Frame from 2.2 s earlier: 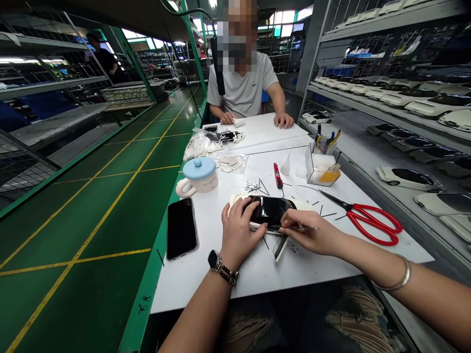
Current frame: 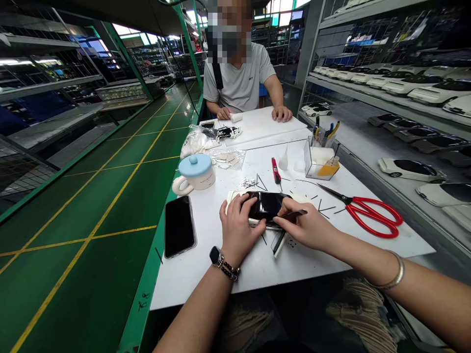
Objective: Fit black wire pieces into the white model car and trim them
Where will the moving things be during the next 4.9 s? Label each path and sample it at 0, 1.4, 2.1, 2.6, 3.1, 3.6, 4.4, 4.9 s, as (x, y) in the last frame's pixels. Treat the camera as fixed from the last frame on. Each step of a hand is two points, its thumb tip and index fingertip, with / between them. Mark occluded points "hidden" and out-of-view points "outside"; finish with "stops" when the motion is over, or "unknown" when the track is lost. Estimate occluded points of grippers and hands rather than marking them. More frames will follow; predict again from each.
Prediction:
black tweezers: (293, 215) (292, 217) (292, 217) (281, 211) (294, 212) (298, 212) (294, 212) (300, 216)

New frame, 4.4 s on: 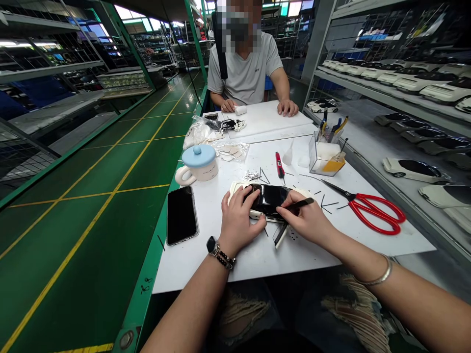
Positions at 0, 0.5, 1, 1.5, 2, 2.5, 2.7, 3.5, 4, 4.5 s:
black tweezers: (297, 205) (303, 208) (338, 172) (364, 146) (360, 146) (345, 197) (333, 239) (309, 217) (393, 238) hidden
thin black applicator stick: (341, 150) (341, 150) (341, 150) (341, 150) (335, 151) (314, 186) (297, 212) (267, 199) (350, 204) hidden
left hand: (261, 215)/(261, 192) (265, 211)/(261, 192) (264, 211)/(259, 191) (246, 204)/(245, 196) (246, 205)/(249, 204) (243, 205)/(247, 204) (242, 206)/(245, 205) (248, 208)/(249, 205) (252, 219)/(248, 191) (261, 217)/(264, 183)
right hand: (280, 208)/(287, 211) (283, 209)/(290, 213) (389, 151)/(391, 144) (349, 143)/(356, 141) (345, 145)/(349, 137) unknown

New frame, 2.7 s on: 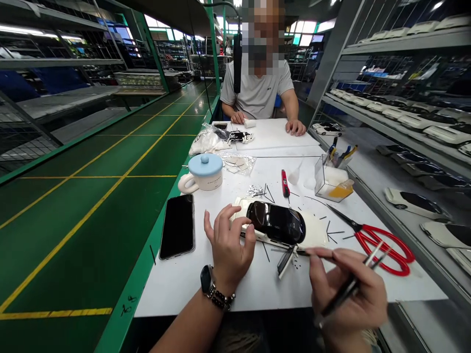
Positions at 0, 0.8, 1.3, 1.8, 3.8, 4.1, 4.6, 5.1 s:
white model car with black roof: (280, 227) (280, 227) (284, 228) (292, 232) (318, 101) stops
black tweezers: (353, 284) (321, 250) (420, 292) hidden hidden outside hidden hidden
thin black applicator stick: (324, 255) (284, 229) (381, 255) hidden hidden hidden hidden hidden
left hand: (249, 227)/(252, 226) (255, 231)/(256, 227) (256, 242)/(256, 211) (265, 239)/(271, 203) unknown
right hand: (313, 258)/(336, 258) (299, 235)/(307, 230) (365, 252)/(406, 253) unknown

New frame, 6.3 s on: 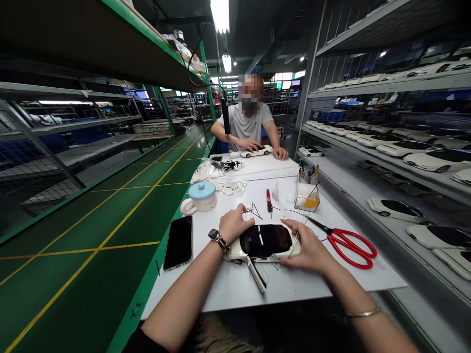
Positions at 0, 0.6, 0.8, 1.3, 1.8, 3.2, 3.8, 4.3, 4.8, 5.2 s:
white model car with black roof: (263, 242) (272, 225) (274, 224) (274, 228) stops
black tweezers: (297, 235) (329, 240) (339, 239) (314, 232) (332, 260) (246, 201) (245, 202) (245, 204) (245, 204) (264, 187)
thin black wire piece: hidden hidden hidden hidden hidden (235, 213) (235, 213) (235, 213) (235, 213) (248, 207)
left hand: (251, 219)/(245, 213) (258, 235)/(250, 211) (270, 254)/(256, 214) (260, 263)/(256, 226) (266, 242)/(261, 217) (283, 238)/(280, 244) (283, 237)/(280, 245) (283, 236)/(280, 244) (283, 237)/(281, 245) (286, 238)/(287, 242)
right hand: (284, 258)/(284, 224) (314, 227)/(311, 227) (326, 222)/(314, 228) (295, 222)/(304, 230) (310, 245)/(320, 254) (239, 209)/(245, 204) (239, 212)/(244, 206) (239, 213)/(244, 207) (240, 213)/(244, 208) (252, 199)/(262, 194)

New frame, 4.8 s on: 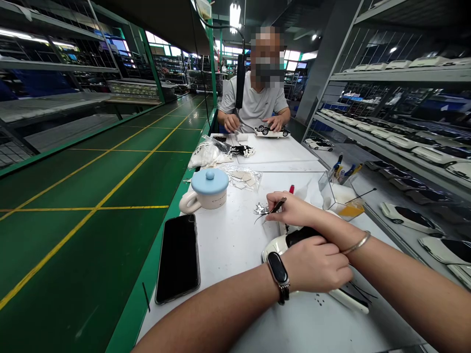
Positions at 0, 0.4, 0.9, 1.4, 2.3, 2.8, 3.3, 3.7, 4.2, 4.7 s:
black tweezers: (275, 208) (322, 192) (422, 230) (402, 222) (402, 223) (399, 223) (389, 221) outside hidden outside
thin black wire piece: (259, 218) (292, 217) (376, 265) (372, 271) (374, 269) (374, 272) (371, 273) (377, 272) hidden hidden
left hand: (345, 266)/(335, 275) (346, 267)/(343, 270) (367, 275)/(366, 275) (369, 272)/(369, 275) (370, 276)/(367, 278) (369, 277)/(367, 280) (368, 279)/(366, 281) (369, 274)/(364, 275) (367, 268)/(357, 270) (360, 264)/(348, 264)
right hand: (267, 218)/(274, 212) (301, 208)/(313, 200) (409, 249)/(417, 230) (392, 247)/(397, 228) (392, 248)/(395, 230) (389, 249)/(391, 231) (379, 247)/(384, 230) (465, 251)/outside unknown

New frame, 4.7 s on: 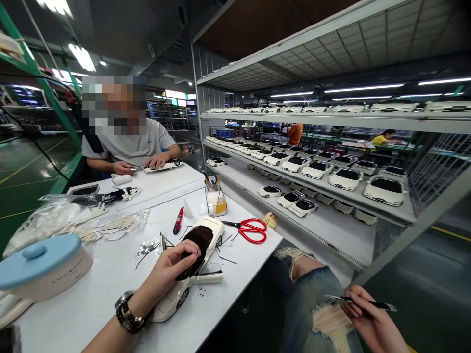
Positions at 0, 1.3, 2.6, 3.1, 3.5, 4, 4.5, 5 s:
black tweezers: (362, 302) (234, 270) (259, 228) (264, 229) (262, 239) (258, 254) (256, 253) (261, 257)
red-handled scissors: (247, 228) (247, 228) (245, 231) (254, 229) (254, 242) (254, 264) (252, 265) (255, 270)
thin black wire piece: hidden (204, 259) (197, 265) (198, 270) (199, 267) (201, 262) stops
left hand: (197, 255)/(197, 259) (201, 261)/(204, 260) (194, 264)/(200, 265) (194, 269)/(199, 270) (196, 272)/(199, 272) (198, 267)/(201, 267) stops
right hand: (354, 293)/(354, 300) (227, 269)/(233, 267) (252, 229)/(249, 227) (257, 238)/(260, 231) unknown

